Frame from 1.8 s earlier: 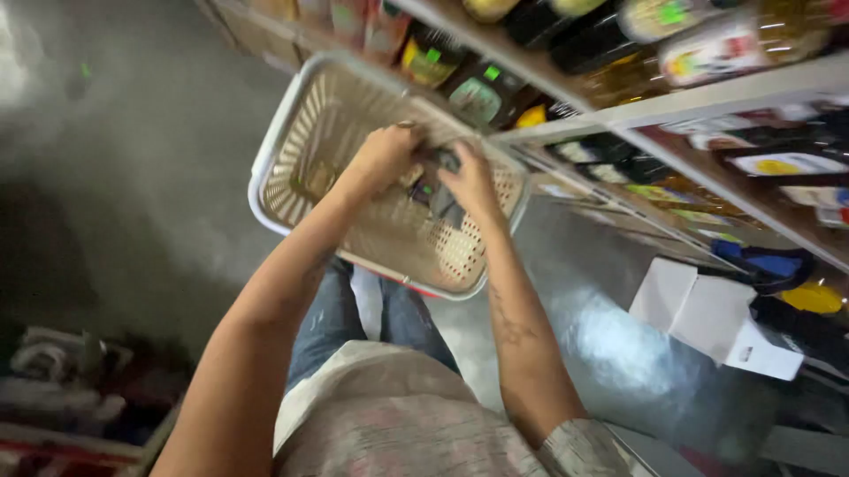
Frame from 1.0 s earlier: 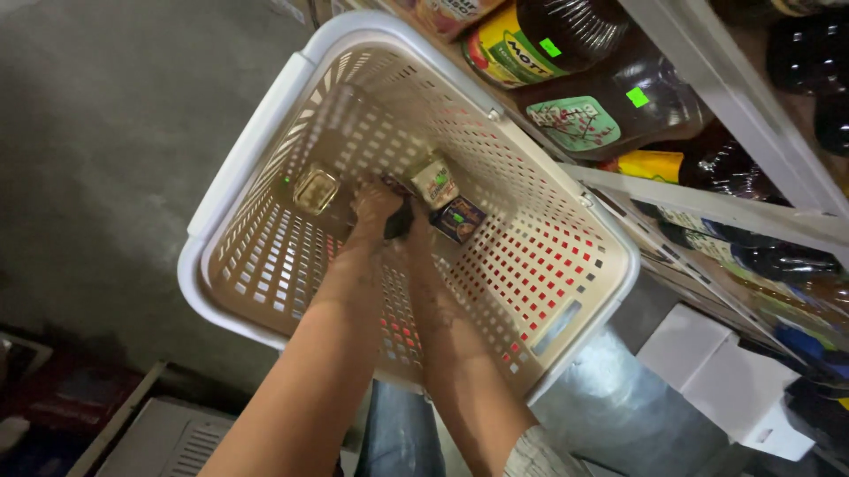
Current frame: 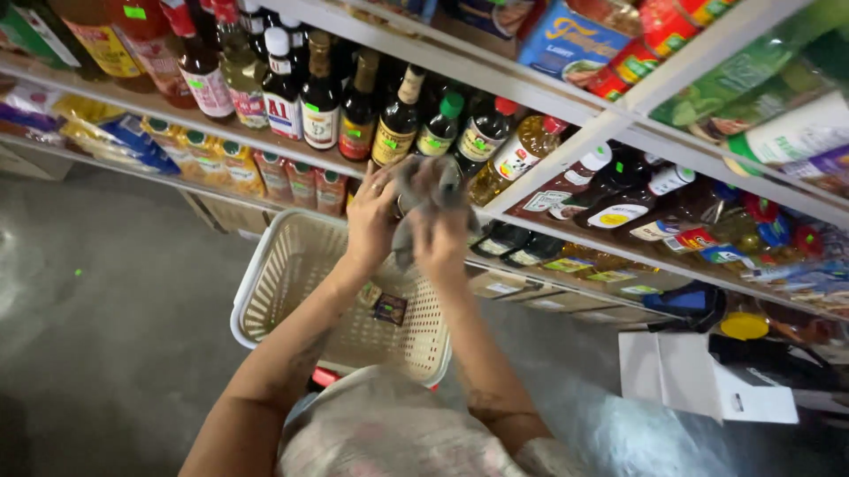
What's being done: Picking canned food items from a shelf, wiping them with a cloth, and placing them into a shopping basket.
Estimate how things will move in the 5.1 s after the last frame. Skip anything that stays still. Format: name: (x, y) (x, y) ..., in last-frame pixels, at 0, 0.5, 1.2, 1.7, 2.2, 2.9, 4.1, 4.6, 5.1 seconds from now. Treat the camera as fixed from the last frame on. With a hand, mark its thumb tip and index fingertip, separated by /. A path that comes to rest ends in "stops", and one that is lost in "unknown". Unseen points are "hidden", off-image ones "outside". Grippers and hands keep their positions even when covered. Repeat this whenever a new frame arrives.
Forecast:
gray cloth: (431, 199) (466, 173) (462, 161) (430, 232) (455, 200) (452, 217) (477, 230) (468, 184) (441, 190)
dark blue Founders Classic can: (402, 196) (434, 181) (431, 157) (453, 170) (442, 175) (434, 188) (454, 180) (433, 177) (440, 145)
left hand: (418, 189)/(416, 174) (437, 179)/(441, 152) (434, 143)/(414, 127) (436, 143)/(418, 125) (440, 167)/(455, 148) (420, 122)/(435, 133) (465, 192)/(442, 133) (442, 186)/(436, 155) (420, 142)/(410, 138)
right hand: (412, 210)/(418, 177) (449, 179)/(470, 146) (457, 165)/(475, 126) (443, 182)/(477, 159) (449, 208)/(463, 162) (460, 191)/(466, 143) (475, 185)/(494, 173) (448, 193)/(451, 165) (404, 200)/(421, 161)

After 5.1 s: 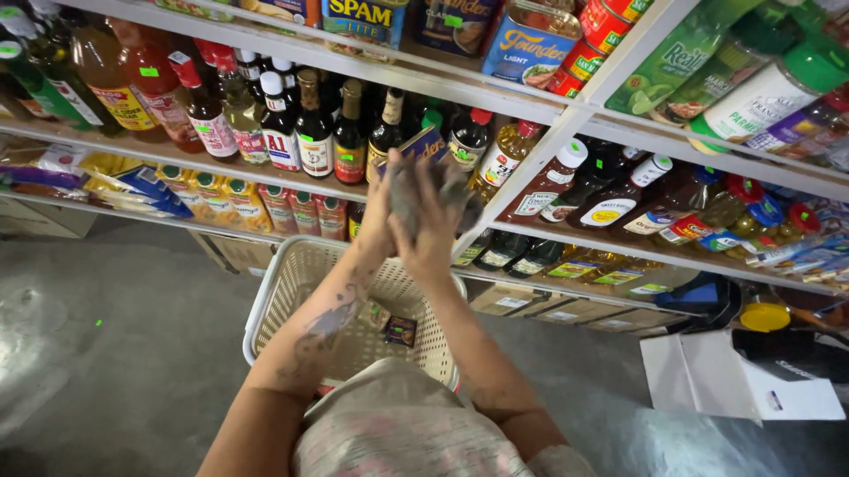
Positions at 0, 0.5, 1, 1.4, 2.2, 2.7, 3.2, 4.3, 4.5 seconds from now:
gray cloth: (424, 196) (456, 185) (464, 163) (453, 159) (455, 194) (441, 223) (456, 179) (434, 233) (434, 228)
dark blue Founders Classic can: (422, 156) (419, 158) (434, 180) (418, 163) (427, 160) (425, 187) (425, 223) (434, 168) (439, 167)
left hand: (400, 154)/(394, 154) (430, 163)/(407, 155) (439, 206)/(431, 163) (430, 171)/(405, 148) (438, 163)/(409, 131) (437, 187)/(429, 143) (436, 204)/(439, 174) (445, 187)/(426, 114) (442, 201)/(431, 113)
right hand: (391, 209)/(403, 171) (449, 165)/(469, 149) (454, 163)/(440, 148) (440, 176)/(454, 141) (441, 160)/(480, 143) (433, 227)/(451, 165) (455, 168)/(443, 175) (461, 176)/(438, 163) (469, 192)/(467, 157)

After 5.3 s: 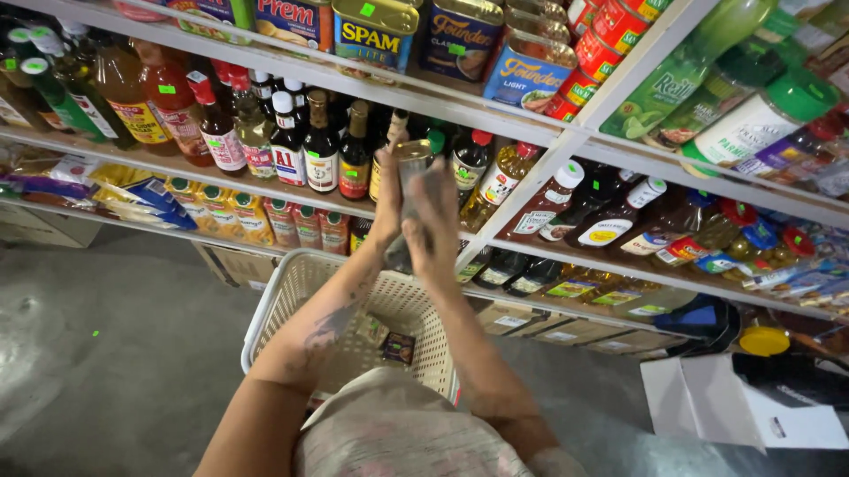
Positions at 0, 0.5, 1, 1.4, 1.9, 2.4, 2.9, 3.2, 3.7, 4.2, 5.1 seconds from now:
gray cloth: (418, 212) (471, 208) (479, 203) (474, 127) (471, 131) (468, 129) (467, 132) (466, 132) (467, 140) (466, 137) (470, 145)
dark blue Founders Classic can: (414, 170) (447, 165) (491, 141) (466, 44) (461, 49) (465, 45) (464, 43) (462, 42) (461, 37) stops
left hand: (395, 157)/(402, 123) (452, 174)/(432, 139) (469, 155)/(472, 75) (447, 68)/(427, 1) (427, 55)/(439, 26) (467, 84)/(445, 73) (461, 72)/(443, 74) (457, 67)/(442, 80) (456, 71)/(438, 78) (457, 64)/(433, 75) (451, 58)/(431, 85)
right hand: (408, 218)/(423, 173) (462, 189)/(493, 161) (479, 147)/(524, 119) (469, 81)/(515, 49) (469, 90)/(494, 69) (468, 96)/(483, 93) (469, 107)/(481, 93) (466, 103)/(481, 89) (461, 96)/(480, 84) (459, 103)/(470, 70) (459, 99)/(469, 75)

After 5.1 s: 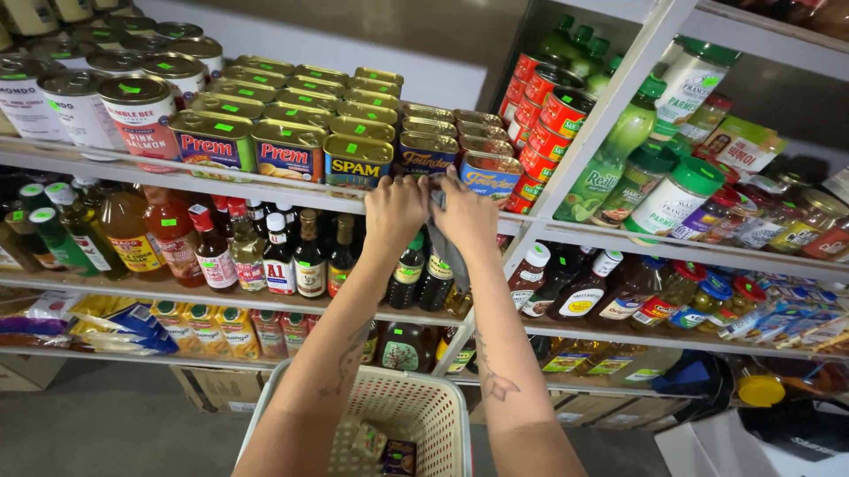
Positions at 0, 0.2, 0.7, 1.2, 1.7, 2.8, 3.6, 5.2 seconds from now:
gray cloth: (447, 241) (447, 241) (447, 238) (449, 234) (472, 119) (465, 111) (449, 237) (415, 463)
left hand: (422, 177)/(408, 198) (422, 177)/(408, 199) (422, 178)/(408, 194) (411, 175)/(407, 166) (395, 106)/(387, 104) (402, 112)/(407, 107) (411, 194)/(405, 189) (406, 466)/(404, 469)
right hand: (432, 205)/(439, 185) (431, 205)/(436, 186) (430, 201)/(436, 188) (438, 194)/(440, 176) (490, 135)/(476, 129) (478, 123)/(470, 92) (435, 204)/(430, 179) (415, 451)/(412, 431)

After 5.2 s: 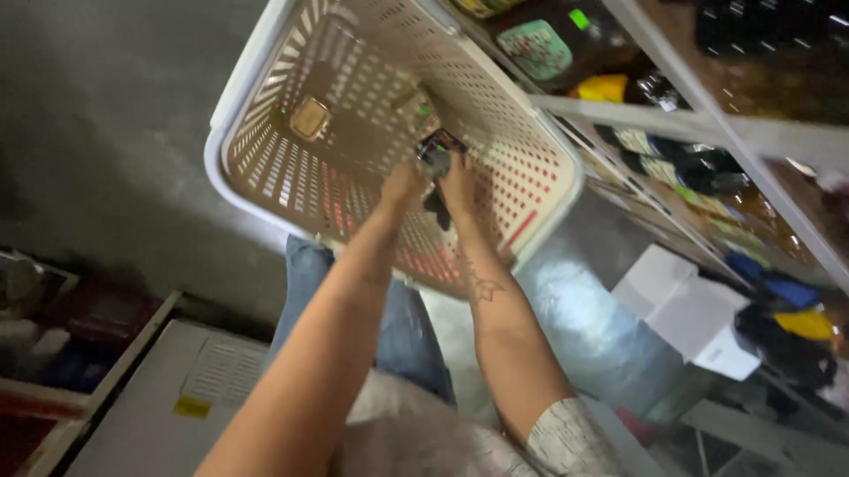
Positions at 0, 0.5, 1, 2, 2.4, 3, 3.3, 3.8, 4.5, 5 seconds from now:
gray cloth: (435, 186) (455, 140) (477, 172) outside outside outside outside outside outside outside
dark blue Founders Classic can: (440, 146) (471, 136) (483, 144) outside outside outside outside outside outside outside
left hand: (424, 179)/(417, 176) (439, 136)/(441, 145) (489, 146)/(491, 127) (834, 28)/outside outside outside outside outside outside outside
right hand: (442, 176)/(451, 154) (468, 127)/(476, 110) (459, 182)/(509, 137) unknown

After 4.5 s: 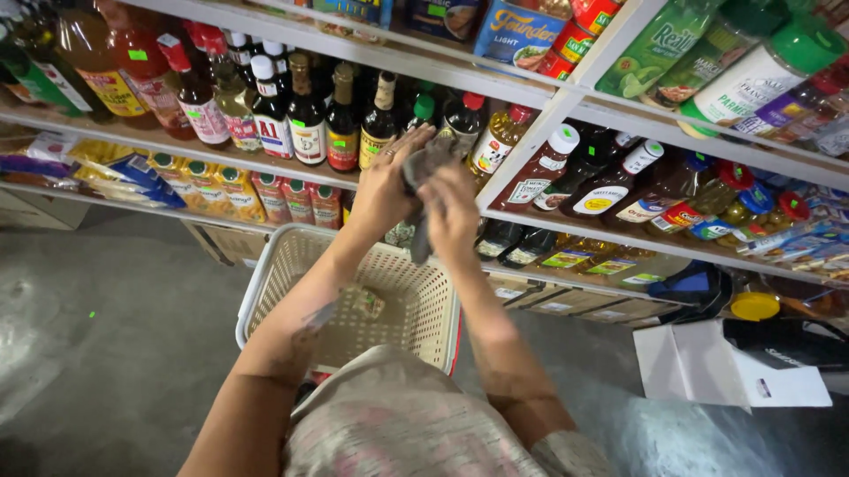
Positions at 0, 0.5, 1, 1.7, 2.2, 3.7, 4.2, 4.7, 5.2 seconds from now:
gray cloth: (424, 186) (467, 141) (485, 156) (412, 189) (447, 172) (445, 149) (456, 179) (446, 194) (436, 225)
dark blue Founders Classic can: (409, 172) (425, 161) (416, 162) (413, 146) (424, 161) (414, 159) (429, 145) (421, 166) (402, 121)
left hand: (436, 188)/(432, 135) (395, 138)/(421, 148) (436, 173)/(415, 142) (392, 134)/(408, 140) (445, 186)/(426, 131) (431, 178)/(412, 135) (449, 146)/(394, 107) (396, 140)/(410, 96) (437, 128)/(357, 56)
right hand: (423, 178)/(427, 167) (463, 159)/(468, 128) (496, 142)/(486, 129) (407, 202)/(416, 178) (453, 142)/(461, 128) (419, 165)/(422, 136) (430, 179)/(479, 147) (461, 162)/(456, 141) (407, 192)/(441, 149)

